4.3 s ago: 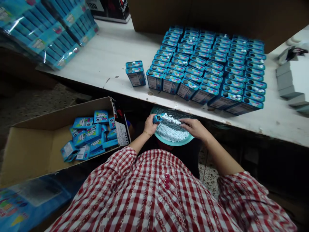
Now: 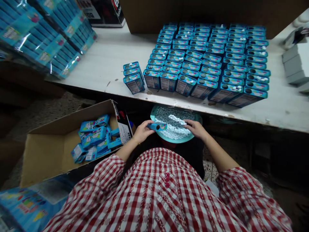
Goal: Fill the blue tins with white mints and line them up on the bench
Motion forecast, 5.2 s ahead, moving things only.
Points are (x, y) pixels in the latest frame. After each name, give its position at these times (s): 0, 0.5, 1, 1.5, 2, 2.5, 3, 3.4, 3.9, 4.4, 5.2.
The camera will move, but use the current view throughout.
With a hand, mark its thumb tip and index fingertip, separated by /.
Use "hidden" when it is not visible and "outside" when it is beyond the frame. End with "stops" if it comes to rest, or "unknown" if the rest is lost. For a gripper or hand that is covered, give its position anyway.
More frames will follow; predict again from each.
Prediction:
metal scoop: (178, 121) (176, 120) (185, 119) (172, 123) (173, 118) (176, 118) (176, 124) (175, 117) (170, 116) (171, 123) (170, 117)
blue mint tin: (157, 126) (164, 119) (162, 118) (152, 117) (163, 118) (163, 117) (153, 116) (158, 116) (161, 117) (153, 116) (161, 118)
left hand: (155, 131)/(154, 123) (164, 123)/(165, 117) (157, 122)/(158, 115) (148, 122)/(146, 116) (160, 121)/(162, 115) (158, 121)/(160, 115) (149, 120)/(147, 114) (153, 121)/(154, 114) (157, 122)/(159, 115) (149, 122)/(148, 116) (159, 122)/(161, 115)
right hand: (185, 126)/(181, 121) (183, 123)/(180, 120) (190, 123)/(189, 120) (176, 126)/(175, 123) (180, 120)/(178, 117) (188, 121)/(184, 118) (175, 125)/(174, 123) (182, 122)/(178, 118) (180, 117)/(178, 117) (171, 125)/(171, 123) (178, 120)/(176, 116)

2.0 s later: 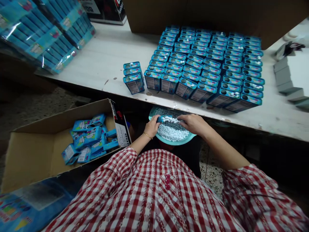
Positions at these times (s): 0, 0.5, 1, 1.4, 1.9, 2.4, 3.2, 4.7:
metal scoop: (172, 120) (175, 120) (174, 126) (174, 120) (170, 118) (170, 125) (170, 120) (175, 129)
blue mint tin: (134, 83) (134, 83) (134, 83) (134, 83) (134, 83) (134, 83) (134, 83) (136, 77)
blue mint tin: (162, 119) (163, 119) (152, 117) (157, 117) (160, 119) (152, 117) (160, 119) (137, 87)
left hand: (159, 123)/(161, 116) (157, 123)/(159, 117) (148, 122)/(146, 115) (152, 122)/(153, 116) (156, 123)/(158, 116) (148, 123)/(147, 117) (158, 123)/(160, 116) (135, 92)/(139, 69)
right hand: (180, 123)/(177, 119) (188, 124)/(184, 120) (173, 127)/(172, 124) (182, 125)/(178, 121) (180, 120)/(178, 120) (170, 127)/(169, 125) (178, 123)/(176, 119) (183, 133)/(179, 130)

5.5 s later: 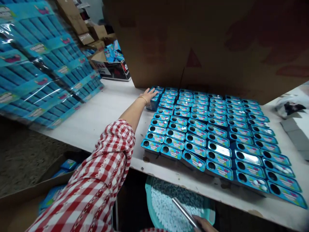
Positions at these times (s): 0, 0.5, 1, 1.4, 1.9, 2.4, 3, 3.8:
metal scoop: (181, 211) (182, 207) (181, 211) (183, 204) (189, 205) (173, 192) (181, 206) (186, 203)
blue mint tin: (89, 221) (89, 221) (89, 211) outside outside outside (159, 203) (158, 201)
left hand: (152, 108)/(157, 92) (87, 149)/(85, 140) (93, 214)/(94, 198) outside/(103, 226) outside/(142, 229) outside/(136, 213) (159, 205)/(157, 192) (156, 202)/(154, 190)

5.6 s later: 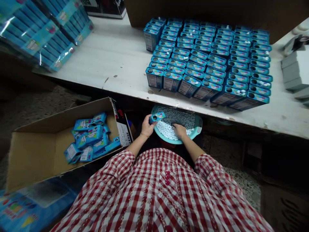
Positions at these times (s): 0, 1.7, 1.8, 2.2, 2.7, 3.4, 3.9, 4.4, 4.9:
metal scoop: (173, 125) hidden hidden (174, 119) (171, 119) (179, 128) (174, 123) (183, 121) (183, 130)
blue mint tin: (157, 117) (157, 118) (155, 117) (155, 116) (162, 120) (159, 119) (159, 120) (157, 120) (142, 82)
left hand: (156, 122)/(153, 116) (156, 122)/(153, 116) (154, 122)/(151, 116) (155, 121)/(151, 115) (162, 124)/(162, 117) (157, 123)/(156, 117) (157, 124)/(157, 118) (154, 123)/(155, 117) (144, 89)/(139, 82)

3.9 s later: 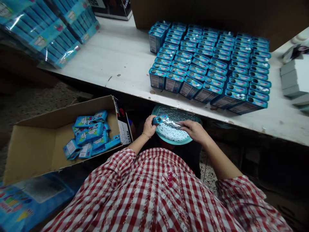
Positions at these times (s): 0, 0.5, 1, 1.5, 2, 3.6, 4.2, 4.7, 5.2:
metal scoop: (174, 123) (183, 122) (183, 131) (180, 129) (177, 128) (174, 123) (177, 121) (174, 122) (177, 122)
blue mint tin: (160, 120) (158, 119) (145, 82) (141, 66) stops
blue mint tin: (100, 116) (100, 116) (100, 116) (100, 116) (100, 116) (151, 126) (166, 121) (168, 121) (158, 117)
left hand: (157, 124)/(157, 117) (154, 123)/(156, 116) (146, 88)/(142, 82) (139, 70)/(135, 63) (110, 122)/(107, 116) (150, 128)/(146, 122) (168, 125)/(169, 118) (168, 125)/(169, 119) (160, 121)/(158, 115)
right hand: (181, 128)/(177, 124) (190, 127)/(188, 122) (190, 135)/(187, 133) (186, 134)/(185, 131) (182, 135)/(182, 131) (173, 124)/(172, 122) (185, 126)/(182, 122) (183, 123)/(181, 123) unknown

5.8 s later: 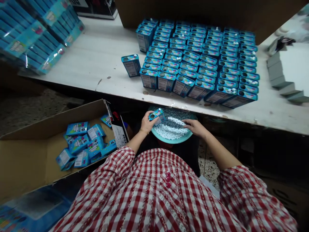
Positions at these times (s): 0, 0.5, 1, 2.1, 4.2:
metal scoop: (177, 121) (169, 119) hidden (170, 119) hidden
blue mint tin: (156, 116) (164, 118) (149, 115) (162, 119) (155, 117)
left hand: (158, 118)/(155, 113) (164, 123)/(163, 116) (151, 118)/(147, 113) (162, 123)/(161, 116) (155, 121)/(153, 115)
right hand: (184, 126)/(180, 123) (176, 120)/(175, 121) unknown

